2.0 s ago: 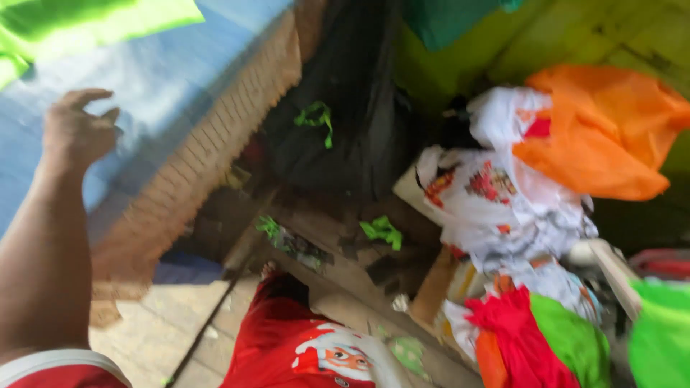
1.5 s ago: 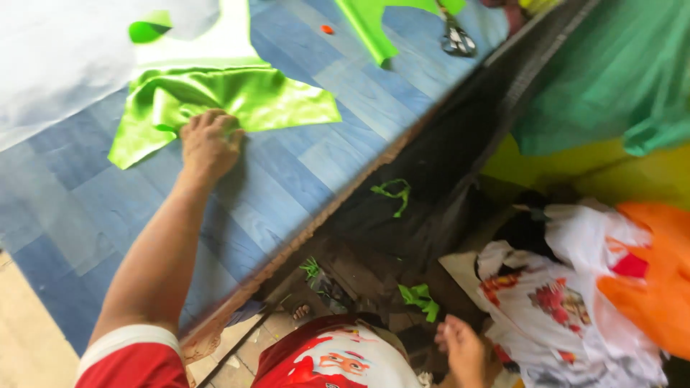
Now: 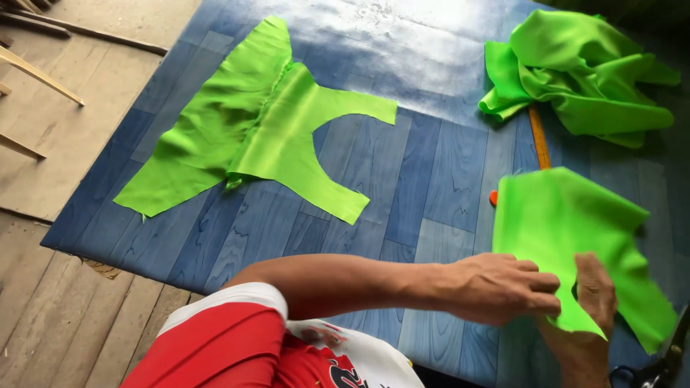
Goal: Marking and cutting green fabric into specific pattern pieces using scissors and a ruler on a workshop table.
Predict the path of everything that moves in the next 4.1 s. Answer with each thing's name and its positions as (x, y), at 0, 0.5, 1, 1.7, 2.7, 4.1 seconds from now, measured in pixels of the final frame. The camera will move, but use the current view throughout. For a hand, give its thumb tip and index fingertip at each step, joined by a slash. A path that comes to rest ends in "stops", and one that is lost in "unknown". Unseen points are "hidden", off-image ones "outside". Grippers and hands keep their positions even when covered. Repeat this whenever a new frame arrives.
green cut bodice pattern piece: (253, 124) (263, 118) (254, 65) (288, 27) (294, 17) (294, 17)
large green satin sheet: (577, 75) (577, 75) (577, 75) (577, 75) (594, 69) (224, 140)
green fabric offcut: (571, 237) hidden hidden (669, 287) stops
orange ruler: (540, 138) (540, 138) (540, 138) (549, 136) (620, 253) (544, 229)
left hand: (522, 295)/(552, 307) (265, 138)/(262, 109) (259, 98)/(249, 71) (286, 58)/(277, 38) (517, 105)/(521, 97) (77, 88)/(85, 96)

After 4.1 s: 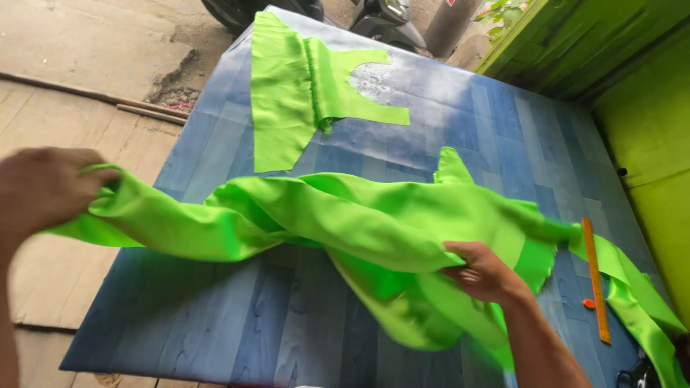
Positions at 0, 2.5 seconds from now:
green cut bodice pattern piece: (307, 88) (627, 266)
large green satin sheet: (356, 237) (364, 189)
left hand: (114, 174)/(113, 179) (364, 205)/(381, 174)
right hand: (433, 270)/(425, 256) (564, 271)/(560, 251)

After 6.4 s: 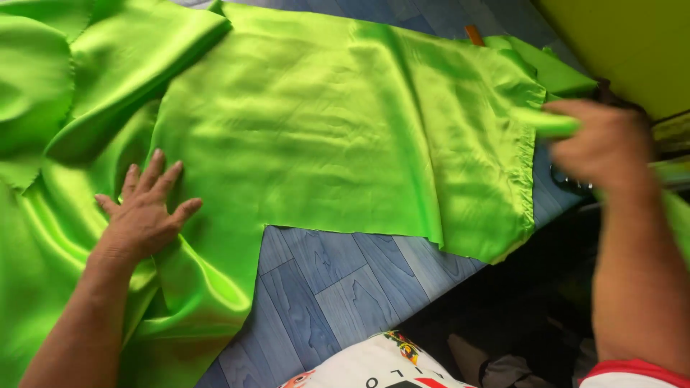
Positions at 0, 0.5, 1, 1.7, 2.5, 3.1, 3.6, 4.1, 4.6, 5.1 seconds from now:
green cut bodice pattern piece: (561, 125) (514, 192) (477, 190) (557, 195) (578, 188) (607, 178) (370, 124) (341, 143) (324, 117) (321, 113)
large green satin sheet: (226, 151) (217, 169) (195, 172) (205, 140) (106, 191) stops
left hand: (197, 201)/(180, 159) outside (165, 169)/(154, 140) (197, 176)/(175, 135) (427, 223)/(413, 136) (479, 269)/(488, 252) (232, 89)/(231, 74) (247, 86)/(230, 81) (241, 54)/(233, 49) (234, 55)/(231, 48)
right hand: (569, 146)/(552, 105) (409, 156)/(415, 123) (346, 170)/(336, 135) (443, 167)/(453, 132) unknown

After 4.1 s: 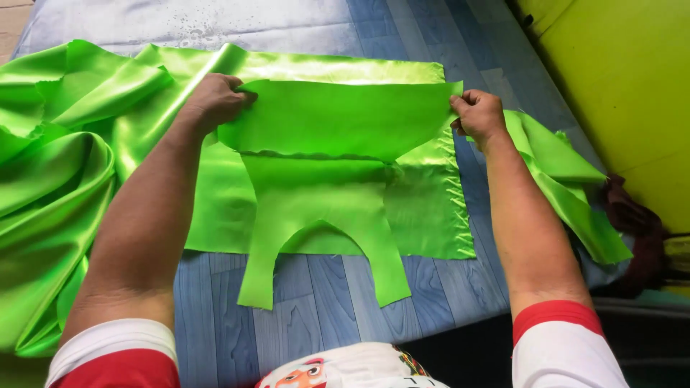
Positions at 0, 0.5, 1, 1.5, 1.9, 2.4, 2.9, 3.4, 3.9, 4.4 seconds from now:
green cut bodice pattern piece: (329, 167) (328, 142) (328, 139) (327, 139) (323, 135) (322, 128) (321, 130) (324, 133) (323, 136) (337, 126)
left hand: (254, 98)/(245, 92) (268, 74)/(264, 68) (264, 73)/(264, 67) (243, 68)/(237, 42) (245, 62)/(235, 38) (241, 59)/(234, 37) (240, 58)/(229, 34) (230, 64)/(221, 36) (229, 61)/(217, 39) (325, 122)/(331, 109)
right hand: (452, 97)/(453, 106) (438, 76)/(443, 86) (435, 76)/(441, 80) (437, 77)/(442, 77) (437, 77)/(444, 77) (445, 73)/(449, 68) (437, 79)/(442, 73) stops

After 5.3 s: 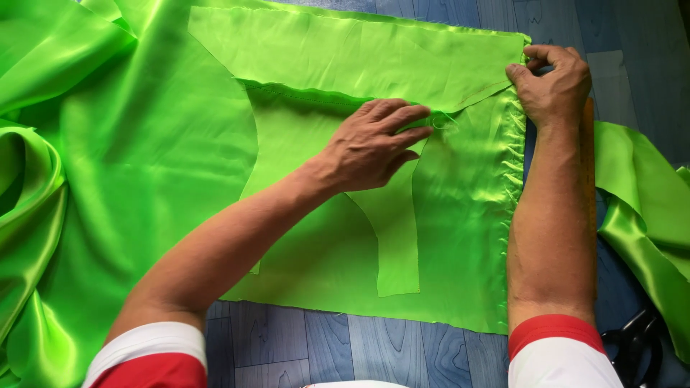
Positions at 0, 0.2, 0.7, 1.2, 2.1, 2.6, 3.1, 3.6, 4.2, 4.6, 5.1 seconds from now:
green cut bodice pattern piece: (334, 119) (330, 119) (326, 117) (314, 144) (324, 162) (329, 157) (330, 159) (339, 157) (353, 155) (338, 149) (341, 142)
left hand: (416, 155)/(432, 130) (418, 161)/(434, 133) (420, 161)/(430, 140) (409, 151)/(421, 128) (247, 263)/(254, 227) (247, 272)/(256, 236) (245, 273)/(253, 237) (246, 274)/(253, 238) (353, 158)/(371, 134) (443, 140)/(451, 111) (431, 133)/(447, 118)
right hand: (510, 66)/(527, 53) (511, 67)/(527, 56) (510, 64)/(525, 54) (502, 133)/(527, 146) (398, 314)/(400, 289) (401, 313)/(399, 293) (400, 317)/(400, 298) (400, 322)/(401, 302) (406, 322)/(410, 296) (404, 320)/(409, 300) (408, 313)/(412, 302)

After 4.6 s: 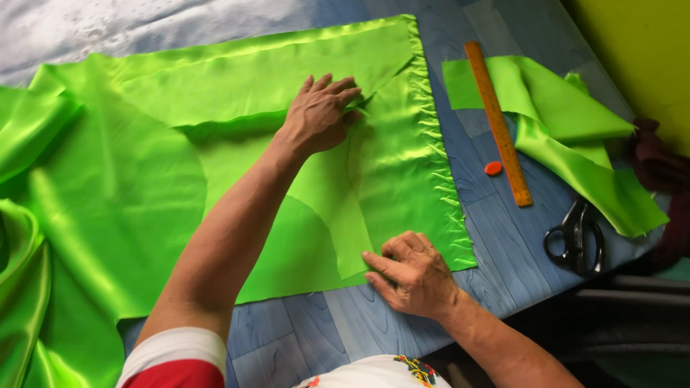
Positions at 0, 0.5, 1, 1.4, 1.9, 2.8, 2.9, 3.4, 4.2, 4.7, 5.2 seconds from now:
green cut bodice pattern piece: (270, 145) (270, 140) (266, 140) (269, 141) (270, 139) (271, 146) (273, 145) (276, 159) (278, 148) stops
left hand: (361, 113)/(362, 87) (353, 111)/(363, 95) (356, 112)/(363, 96) (381, 99)/(377, 67) (385, 92)/(384, 59) (178, 114)/(178, 95) (182, 149)/(180, 127) (213, 281)/(209, 257) (235, 274)/(237, 254) (248, 321)/(254, 304) (258, 338)/(264, 322)
right hand: (367, 275)/(366, 255) (369, 268)/(368, 256) (365, 268)/(366, 258) (368, 270)/(366, 260) (363, 269)/(361, 257) (370, 269)/(365, 256) (369, 269)/(365, 254) (365, 271)/(361, 259) (370, 273)/(369, 262) (505, 228)/(505, 222) (510, 182)/(534, 165)

